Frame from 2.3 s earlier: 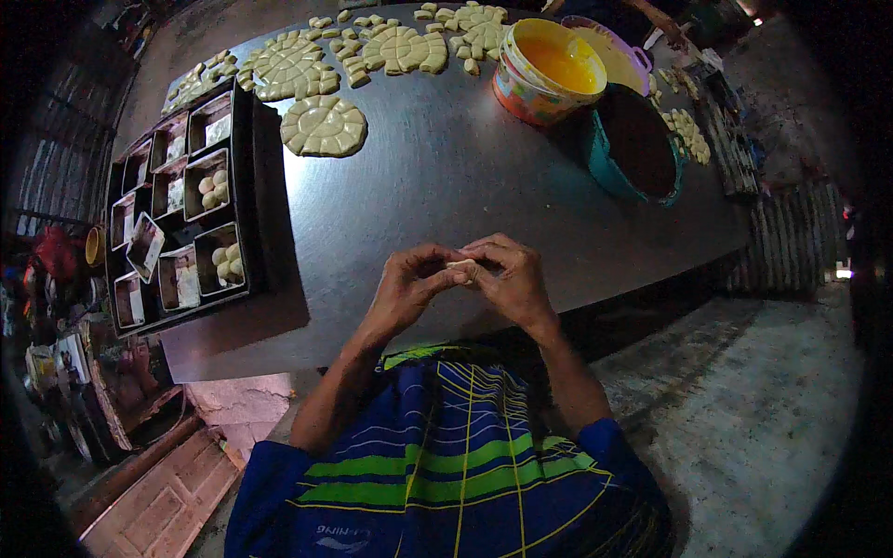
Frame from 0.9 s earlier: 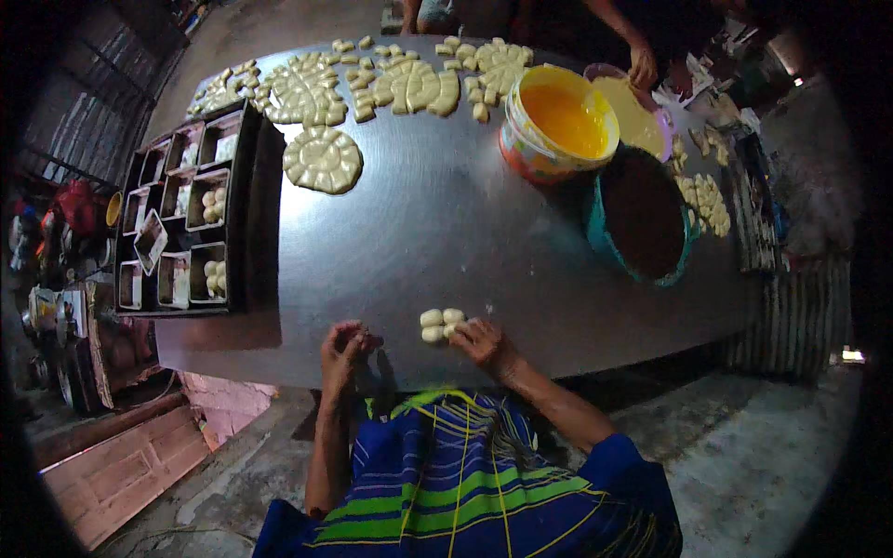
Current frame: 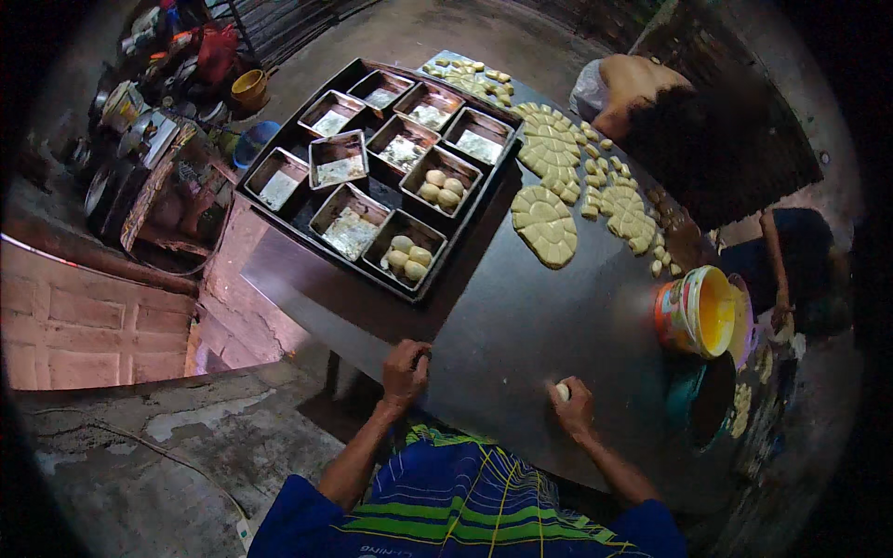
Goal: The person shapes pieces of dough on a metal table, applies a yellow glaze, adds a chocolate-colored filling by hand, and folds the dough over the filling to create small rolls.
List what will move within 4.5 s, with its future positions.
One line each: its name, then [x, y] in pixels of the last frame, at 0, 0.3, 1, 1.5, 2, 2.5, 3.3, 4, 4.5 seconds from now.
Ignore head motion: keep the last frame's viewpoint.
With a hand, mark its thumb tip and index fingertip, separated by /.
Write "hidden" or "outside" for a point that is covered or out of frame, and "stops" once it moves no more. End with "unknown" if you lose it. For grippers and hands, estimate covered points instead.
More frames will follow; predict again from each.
cluster of small dough rolls: [562, 392] [383, 259] [353, 218] stops
round scored dough slab: [544, 225] [544, 225] [544, 225] [537, 229] [530, 236] [539, 221] [485, 359] stops
left hand: [423, 357]/[426, 348] [422, 357]/[425, 348] [469, 318]/[465, 306] [535, 204]/[521, 183] [533, 206]/[520, 195] [543, 203]/[544, 200] [418, 388]/[422, 381] [408, 367]/[406, 368] [588, 433]/[586, 419]
right hand: [548, 393]/[559, 384] [372, 263]/[385, 240] [447, 194]/[453, 189] [543, 218]/[560, 210] [532, 222]/[549, 216] [553, 220]/[559, 207] [494, 437]/[491, 415] [440, 437]/[444, 429] [535, 431]/[539, 417]

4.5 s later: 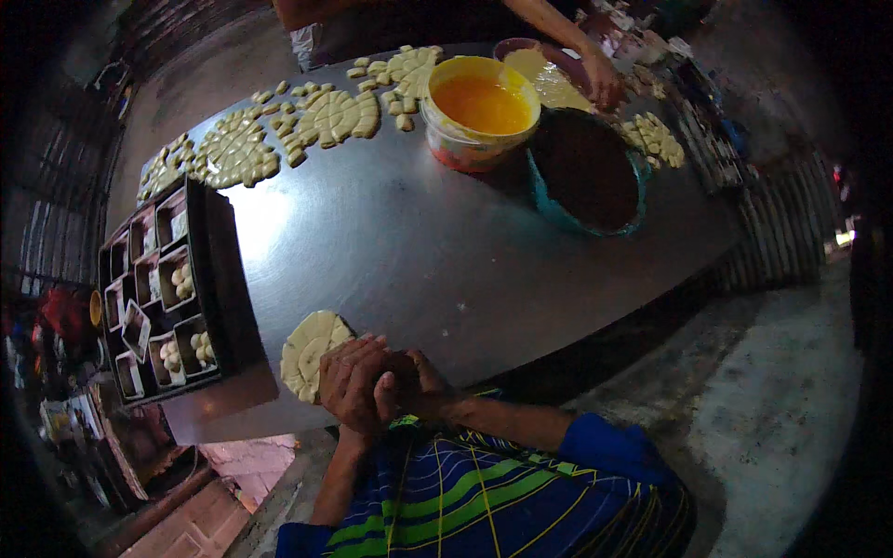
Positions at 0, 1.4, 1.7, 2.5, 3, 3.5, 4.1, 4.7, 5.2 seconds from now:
small dough piece: hidden [577, 116] [561, 149] [571, 220] [574, 212] [482, 262] [434, 301] [422, 325] [403, 320]
left hand: [388, 367]/[382, 353] [395, 313]/[397, 309] [331, 359]/[334, 354] [362, 347]/[365, 343] [370, 345]/[373, 342] [467, 291]/[483, 282] [394, 297]/[406, 294] [410, 327]/[409, 303] [385, 311]/[399, 303]
right hand: [373, 389]/[361, 377] [586, 123]/[577, 101] [577, 159]/[560, 155] [577, 220]/[562, 209] [580, 212]/[567, 203] [502, 271]/[489, 225] [455, 316]/[449, 293] [434, 328]/[428, 308] [418, 328]/[405, 301]

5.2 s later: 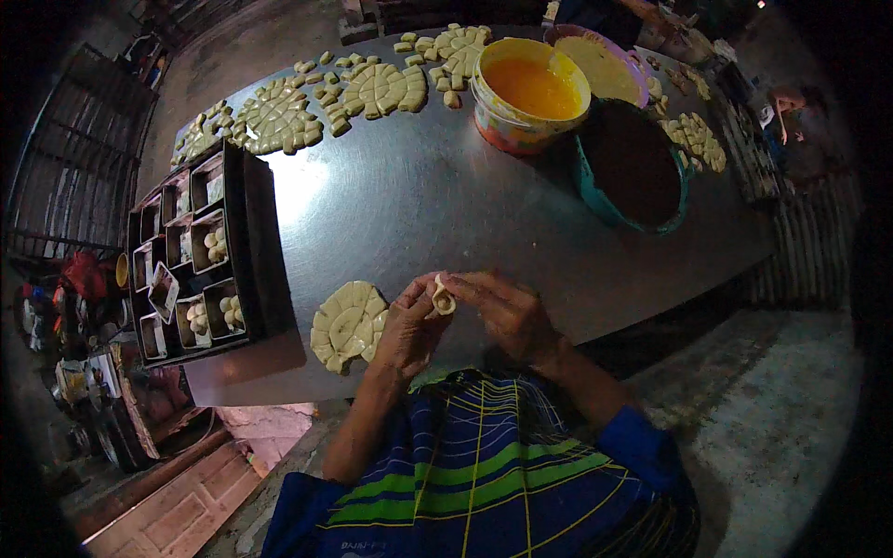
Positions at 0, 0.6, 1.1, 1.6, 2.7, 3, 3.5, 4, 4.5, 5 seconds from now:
small dough piece: [442, 296] [446, 285] [452, 284] [455, 296] [469, 296] stops
small dough piece: hidden hidden hidden hidden hidden hidden [398, 358] [487, 220] [564, 98] [549, 123]
left hand: [427, 285]/[441, 278] [439, 293]/[441, 270] [441, 285]/[448, 273] [450, 305]/[452, 296] [330, 367]/[327, 358] [369, 350]/[365, 343] [356, 341]/[349, 328] [517, 360]/[510, 334] [452, 284]/[457, 282] [388, 314]/[394, 312]
right hand: [459, 305]/[450, 276] [458, 288]/[461, 277] [465, 306]/[455, 292] [460, 298]/[457, 282] [419, 356]/[402, 347] [387, 365]/[381, 358] [407, 357]/[408, 341] [486, 372]/[472, 342] [582, 119]/[564, 101] [552, 127]/[531, 130]

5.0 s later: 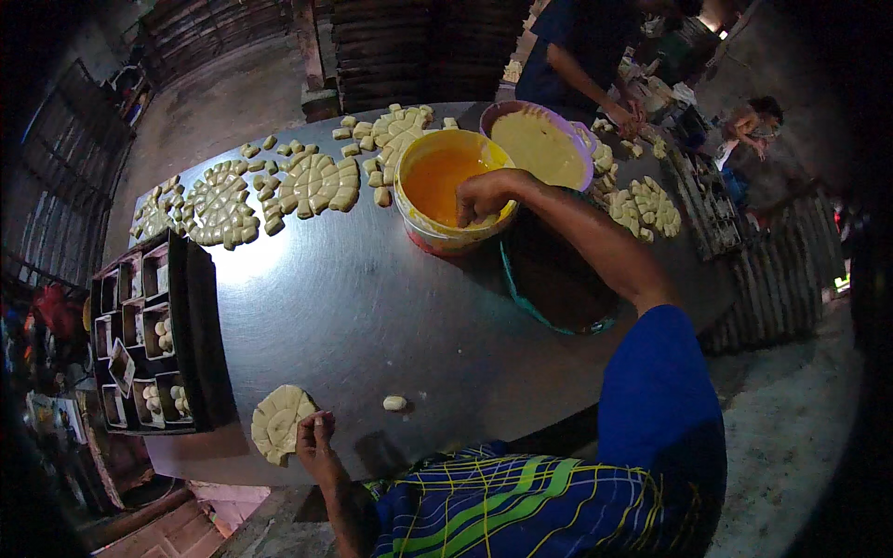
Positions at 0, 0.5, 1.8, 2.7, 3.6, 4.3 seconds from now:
small dough piece: [481, 218] [478, 210] [372, 396] [370, 421] [362, 411] [378, 416]
left hand: [317, 419]/[323, 417] [321, 413]/[327, 411] [340, 417]/[354, 412] [358, 433]/[359, 421] [344, 420]/[352, 403] [359, 429]/[368, 417]
right hand: [483, 222]/[462, 226] [485, 212]/[464, 214] [383, 415]/[371, 369] [380, 425]/[365, 412] [362, 422]/[364, 410] [372, 427]/[367, 410]

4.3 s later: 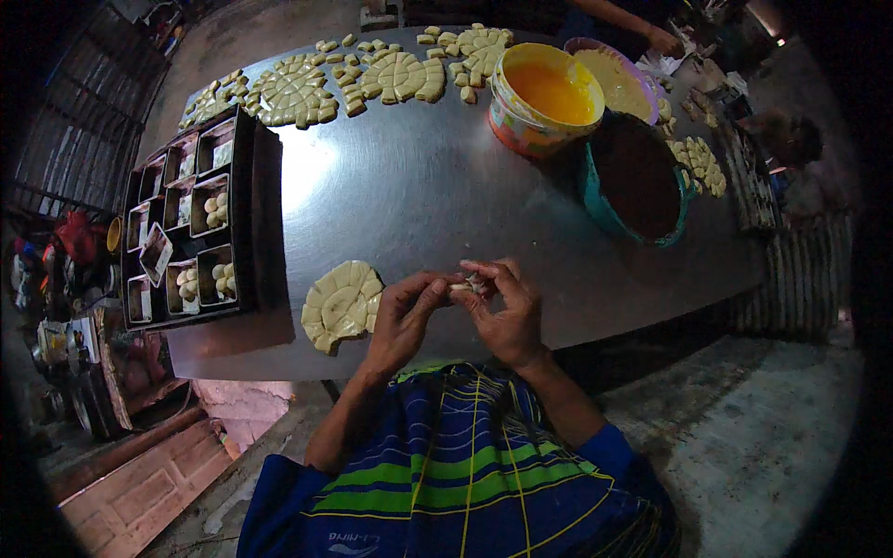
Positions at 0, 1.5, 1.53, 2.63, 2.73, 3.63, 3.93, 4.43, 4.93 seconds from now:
small dough piece: [463, 286] [474, 301] stops
small dough piece: hidden hidden hidden hidden hidden [616, 213] [621, 95] [590, 107] [604, 85]
left hand: [451, 290]/[459, 280] [335, 347]/[330, 333] [342, 345]/[337, 330] [449, 290]/[450, 254] [469, 284]/[470, 252] [541, 249]/[540, 246] [437, 253]/[438, 254] [420, 268]/[423, 268] [425, 260]/[426, 259]
right hand: [463, 292]/[462, 270] [443, 332]/[428, 317] [431, 336]/[415, 322] [440, 333]/[434, 309] [463, 324]/[455, 305] [626, 215]/[606, 196] [619, 98]/[608, 82] [596, 111]/[578, 99] [609, 87]/[596, 72]

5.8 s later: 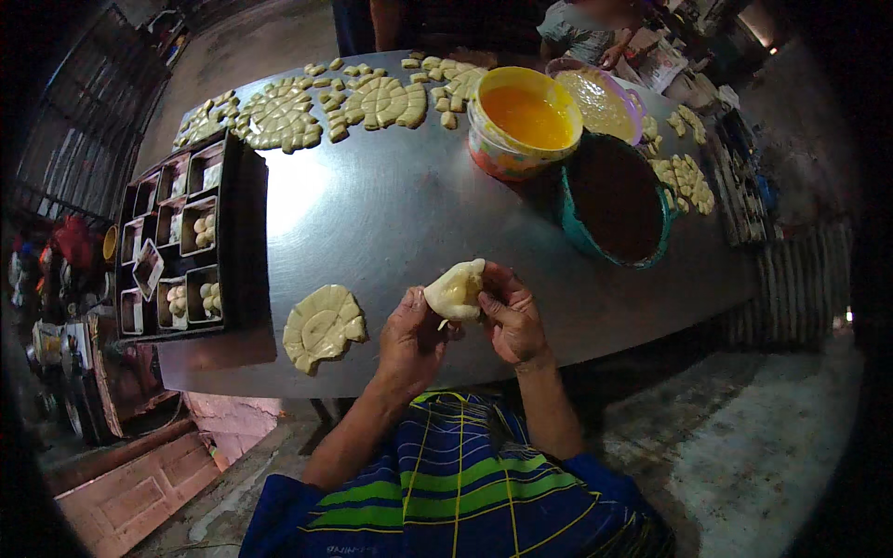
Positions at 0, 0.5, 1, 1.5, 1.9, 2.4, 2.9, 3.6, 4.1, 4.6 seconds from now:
small dough piece: [455, 290] [412, 325] [394, 321] [400, 310] [401, 303] [424, 321] [422, 308] [463, 314] stops
small dough piece: hidden hidden hidden hidden hidden hidden hidden hidden [356, 330] [377, 337]
left hand: [419, 291]/[434, 293] [406, 327]/[406, 315] [381, 305]/[397, 302] [393, 314]/[402, 298] [394, 300]/[404, 287] [417, 328]/[422, 320] [426, 316]/[418, 267] [348, 316]/[348, 305] [303, 346]/[297, 332] [356, 331]/[359, 306]
right hand: [479, 301]/[479, 265] [433, 337]/[423, 319] [409, 339]/[392, 315] [408, 313]/[411, 294] [412, 325]/[405, 303] [425, 321]/[427, 306] [433, 306]/[439, 276] [470, 322]/[468, 311] [377, 348]/[367, 335] [381, 348]/[380, 340]

